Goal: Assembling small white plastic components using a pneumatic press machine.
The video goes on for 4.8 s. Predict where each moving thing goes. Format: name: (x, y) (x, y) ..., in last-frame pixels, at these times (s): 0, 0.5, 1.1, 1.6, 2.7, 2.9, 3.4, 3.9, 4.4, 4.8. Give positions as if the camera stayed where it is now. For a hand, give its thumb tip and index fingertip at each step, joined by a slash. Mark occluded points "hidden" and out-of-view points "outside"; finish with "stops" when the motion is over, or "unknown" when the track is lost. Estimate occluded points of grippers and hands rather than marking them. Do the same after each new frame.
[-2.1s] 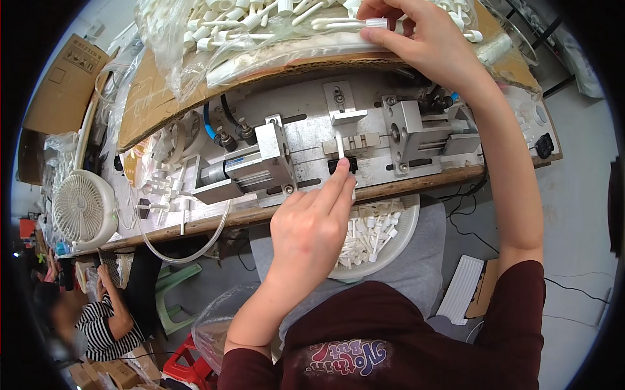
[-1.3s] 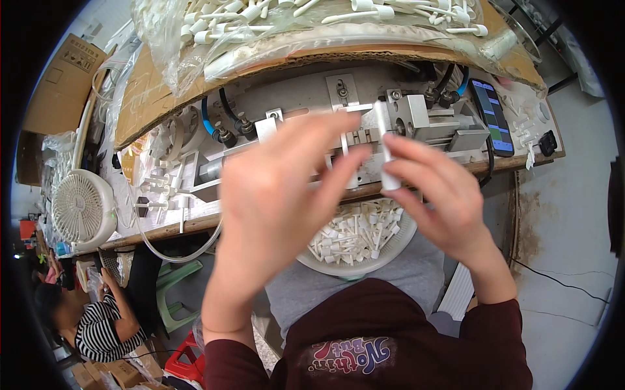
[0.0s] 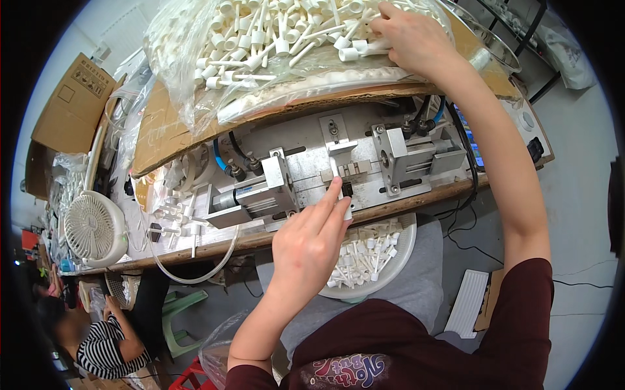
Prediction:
white plastic applicator cap: hidden (346, 27) (367, 173) (387, 194) (340, 193) hidden hidden hidden hidden hidden
white plastic applicator cap: hidden hidden hidden (305, 237) (311, 256) (347, 191) (336, 170) hidden hidden hidden
white plastic applicator cap: hidden hidden hidden hidden hidden (278, 252) (280, 251) (335, 212) (336, 171) (335, 188)
white plastic applicator cap: hidden hidden hidden hidden hidden hidden (286, 268) (308, 263) (302, 232) (302, 219)
left hand: (344, 221)/(345, 202) (345, 217)/(344, 199) (371, 215)/(359, 173) (296, 207)/(313, 236) (308, 228)/(349, 206) (276, 229)/(309, 208) (253, 228)/(297, 225) (274, 234)/(314, 202) (330, 255)/(304, 199) (319, 255)/(305, 223)
right hand: (391, 38)/(387, 29) (367, 31)/(368, 22) (356, 192)/(356, 169) (370, 212)/(370, 172) (349, 269)/(333, 253) (359, 228)/(354, 210) (352, 213)/(351, 204) (352, 250)/(343, 229) (355, 215)/(358, 210) (410, 188)/(407, 171)

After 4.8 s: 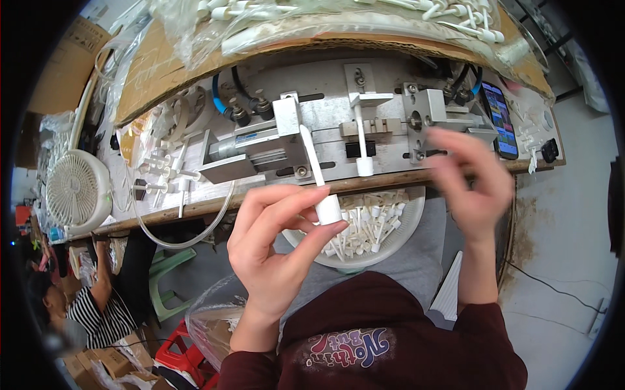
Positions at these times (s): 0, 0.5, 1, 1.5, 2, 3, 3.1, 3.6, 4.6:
white plastic applicator cap: (318, 177) (362, 135) (363, 122) (360, 172) hidden hidden hidden hidden hidden
white plastic applicator cap: hidden outside outside (371, 13) (372, 132) (375, 142) (375, 142) hidden hidden
white plastic applicator cap: hidden hidden hidden hidden hidden (345, 116) (330, 139) (322, 192) (348, 179)
left hand: (332, 223)/(323, 183) (362, 189)/(367, 165) (365, 180)/(367, 159) (365, 137)/(366, 101) outside (336, 166)/(351, 124) (323, 192)/(333, 156) (326, 230)/(326, 207) (350, 215)/(354, 193)
right hand: (442, 159)/(443, 139) (519, 135)/(513, 134) (458, 20)/(458, 16) (354, 23)/(387, 18) (388, 172)/(379, 152) (435, 172)/(441, 157) (495, 159)/(491, 154) (530, 161)/(523, 157) (529, 111)/(518, 106)

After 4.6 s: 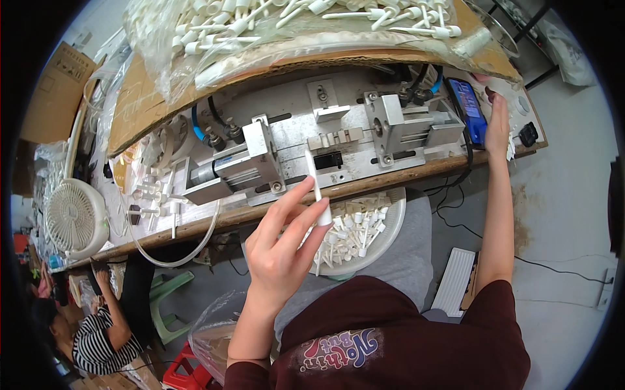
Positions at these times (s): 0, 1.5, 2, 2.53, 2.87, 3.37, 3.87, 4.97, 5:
white plastic applicator cap: (316, 190) (353, 217) (341, 230) hidden hidden hidden (354, 254) (323, 144) (323, 141)
white plastic applicator cap: hidden hidden hidden hidden outside outside (394, 191) (412, 233) (415, 233)
white plastic applicator cap: hidden hidden hidden hidden hidden hidden (352, 227) (390, 234) (392, 232)
left hand: (323, 223)/(323, 202) (351, 249)/(351, 230) (348, 265)/(349, 237) (354, 287)/(356, 258) (361, 284)/(367, 254) (363, 289)/(367, 261) (349, 275)/(340, 244) (337, 185)/(335, 166) (336, 184)/(333, 165)
right hand: (498, 97)/(487, 94) (485, 95)/(479, 99) (452, 35)/(450, 11) outside (322, 6)/outside outside (386, 191)/(361, 190) (388, 235)/(384, 224) (391, 235)/(388, 225)

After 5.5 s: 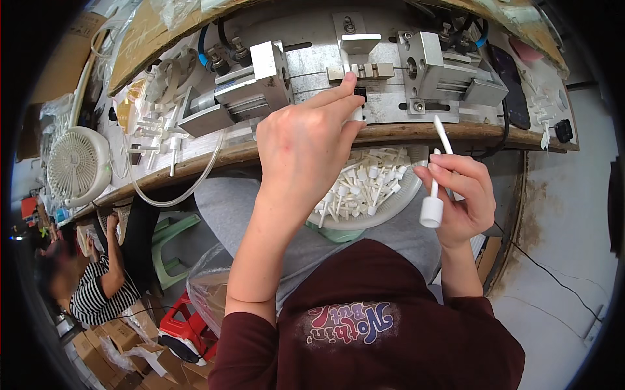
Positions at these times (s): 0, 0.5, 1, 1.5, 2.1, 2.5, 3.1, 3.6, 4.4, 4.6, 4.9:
white plastic applicator cap: (348, 70) (354, 107) hidden hidden hidden hidden hidden hidden hidden hidden hidden
white plastic applicator cap: (434, 195) (407, 154) (348, 71) (355, 80) hidden hidden hidden hidden hidden hidden hidden
white plastic applicator cap: (446, 144) (438, 107) (439, 94) (404, 85) (350, 68) (355, 74) hidden hidden hidden hidden hidden
white plastic applicator cap: hidden hidden hidden hidden outside (329, 19) (349, 73) (343, 60) hidden hidden hidden
white plastic applicator cap: hidden hidden hidden hidden hidden hidden outside (400, 30) (347, 71) (347, 89) hidden
white plastic applicator cap: hidden hidden hidden hidden hidden hidden hidden hidden hidden outside (326, 36)
left hand: (359, 121)/(355, 100) (389, 200)/(401, 158) (355, 128)/(360, 104) (351, 42)/(356, 14) outside (324, 71)/(335, 22) (352, 130)/(357, 108) (357, 105)/(354, 73) outside outside (330, 94)/(337, 49)
right hand: (416, 172)/(429, 165) (404, 147)/(411, 127) (399, 136)/(422, 89) (395, 139)/(407, 110) (360, 132)/(361, 113) (388, 66)/(389, 30) outside (408, 75)/(404, 39) (371, 131)/(361, 111) (365, 135)/(366, 108) (417, 129)/(420, 115)

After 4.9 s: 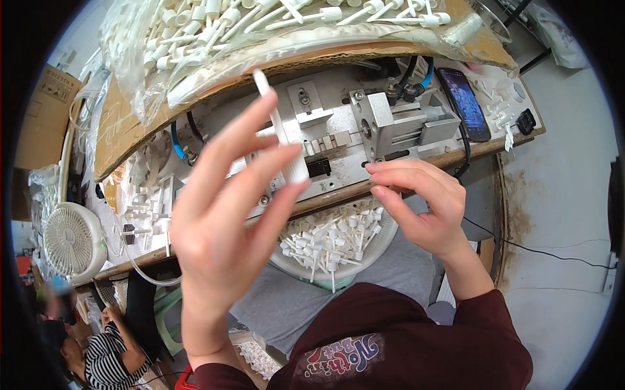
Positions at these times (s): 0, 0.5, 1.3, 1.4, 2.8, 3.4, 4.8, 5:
white plastic applicator cap: (281, 132) (309, 184) (317, 191) (317, 185) (346, 220) hidden hidden hidden
left hand: (295, 184)/(293, 147) (315, 221)/(312, 199) (323, 228)/(322, 205) (323, 219)/(321, 198) (348, 256)/(346, 237) (343, 277)/(341, 251) (310, 260)/(309, 246) (307, 259)/(306, 244)
right hand: (378, 188)/(378, 176) (358, 231)/(361, 227) (351, 281)/(345, 275) (351, 279)/(340, 271) outside outside (503, 126)/(504, 128) (504, 125)/(505, 124)

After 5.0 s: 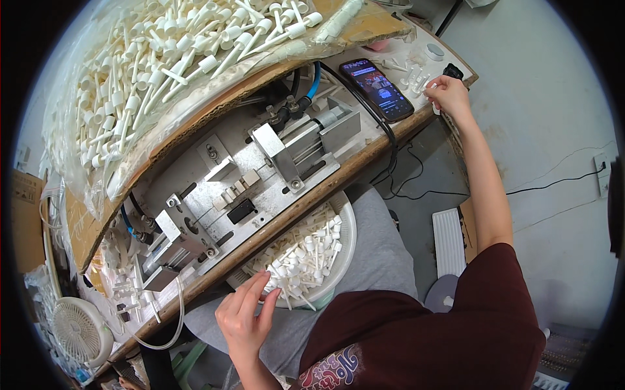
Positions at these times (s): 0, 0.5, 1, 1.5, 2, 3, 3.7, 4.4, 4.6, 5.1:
white plastic applicator cap: hidden hidden (187, 80) (189, 90) (237, 167) (232, 188) (233, 192) (237, 208) (236, 218) hidden
white plastic applicator cap: hidden hidden hidden hidden hidden (186, 222) (206, 225) (211, 229) (221, 226) (229, 190)
left hand: (273, 291)/(264, 278) (215, 265)/(198, 249) (141, 105)/(138, 81) (151, 108)/(144, 105) (137, 103)/(140, 92) (212, 252)/(195, 229) (229, 256)/(213, 235) (232, 257)/(217, 236) (239, 257)/(225, 236) (257, 234)/(249, 215)
right hand: (427, 91)/(429, 89) (349, 54)/(351, 47) (200, 71)/(204, 63) (208, 81)/(205, 81) (247, 188)/(243, 177) (265, 228)/(246, 213) (263, 232)/(245, 218) (255, 228)/(239, 212) (208, 99)/(204, 76) (174, 82)/(169, 69)

